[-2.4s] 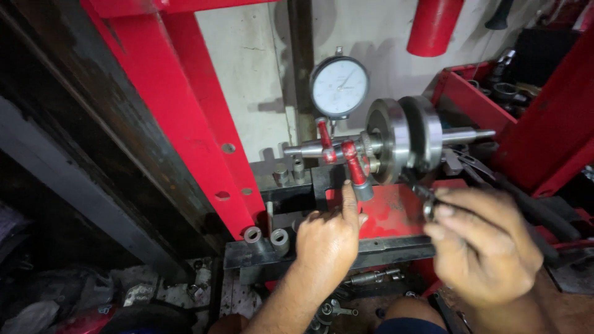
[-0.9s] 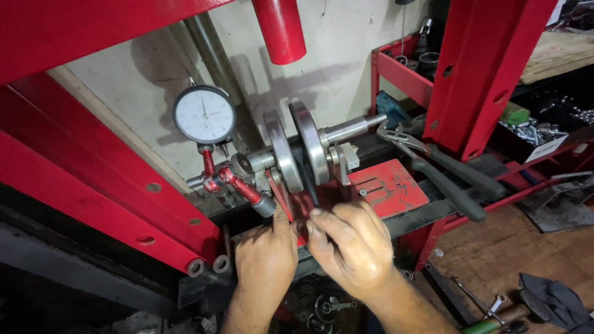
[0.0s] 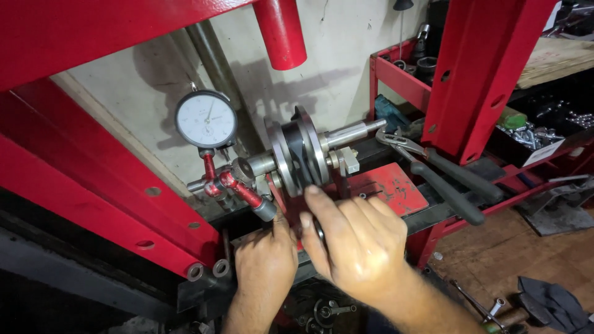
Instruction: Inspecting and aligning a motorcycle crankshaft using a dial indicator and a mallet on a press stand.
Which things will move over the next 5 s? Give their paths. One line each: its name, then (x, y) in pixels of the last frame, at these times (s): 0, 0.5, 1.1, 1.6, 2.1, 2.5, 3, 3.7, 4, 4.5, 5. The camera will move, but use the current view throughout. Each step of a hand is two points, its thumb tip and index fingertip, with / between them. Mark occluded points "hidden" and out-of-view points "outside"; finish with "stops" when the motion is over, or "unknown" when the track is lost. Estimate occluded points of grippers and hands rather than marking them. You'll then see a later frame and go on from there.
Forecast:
steel crankshaft with connecting rod: (297, 154) (296, 151) (296, 151) (298, 150) (291, 153) (299, 151) (301, 148) (287, 151) (292, 148) (286, 146) (282, 143)
left hand: (294, 225)/(278, 211) (296, 227)/(276, 204) (299, 225)/(279, 204) (300, 224)/(277, 199) (302, 223)/(276, 198) (299, 224)/(280, 203) (292, 227)/(276, 212) (278, 218)/(174, 175) (276, 215)/(181, 171) (284, 223)/(183, 188) (292, 221)/(281, 212)
right hand: (305, 213)/(313, 190) (303, 196)/(311, 188) (298, 199)/(308, 179) (308, 226)/(317, 204) (300, 229)/(317, 205) (306, 208)/(316, 195) (317, 239)/(330, 239) (307, 249)/(320, 237) (314, 246)/(327, 245) (308, 252)/(321, 225) (285, 206)/(306, 188)

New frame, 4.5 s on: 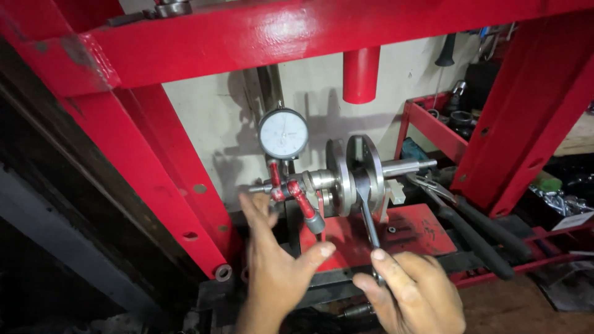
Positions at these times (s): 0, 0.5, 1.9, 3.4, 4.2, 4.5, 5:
steel crankshaft with connecting rod: (354, 174) (354, 171) (352, 173) (372, 174) (372, 175) (386, 173) (372, 173)
left hand: (331, 245)/(242, 195) (333, 245)/(321, 234) (329, 240)/(316, 227) (325, 248)/(311, 219) stops
right hand: (359, 277)/(379, 253) (347, 229)/(371, 216) (347, 235)/(369, 234) (369, 243)/(393, 248) (377, 267)/(403, 279) (375, 238)/(400, 243) (375, 275)/(403, 287)

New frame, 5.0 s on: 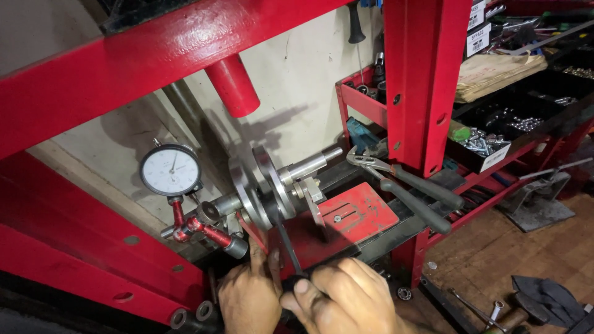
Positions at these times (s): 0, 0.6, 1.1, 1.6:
steel crankshaft with connecting rod: (261, 187) (260, 189) (263, 188) (277, 176)
right hand: (284, 288)/(312, 292) (269, 244)/(286, 241) (289, 290)/(316, 296) (297, 247)/(279, 218)

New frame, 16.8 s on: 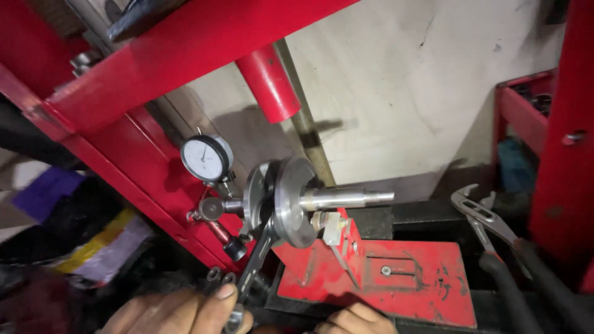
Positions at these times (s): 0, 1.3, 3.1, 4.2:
steel crankshaft with connecting rod: (278, 202) (227, 205) (273, 205) (236, 201)
left hand: (239, 315)/(225, 289) (237, 306)/(244, 276) (248, 307)/(252, 286) (260, 308)/(269, 286)
right hand: (312, 321)/(317, 327) (223, 262)/(236, 264) (282, 296)/(285, 296) (236, 275)/(232, 278)

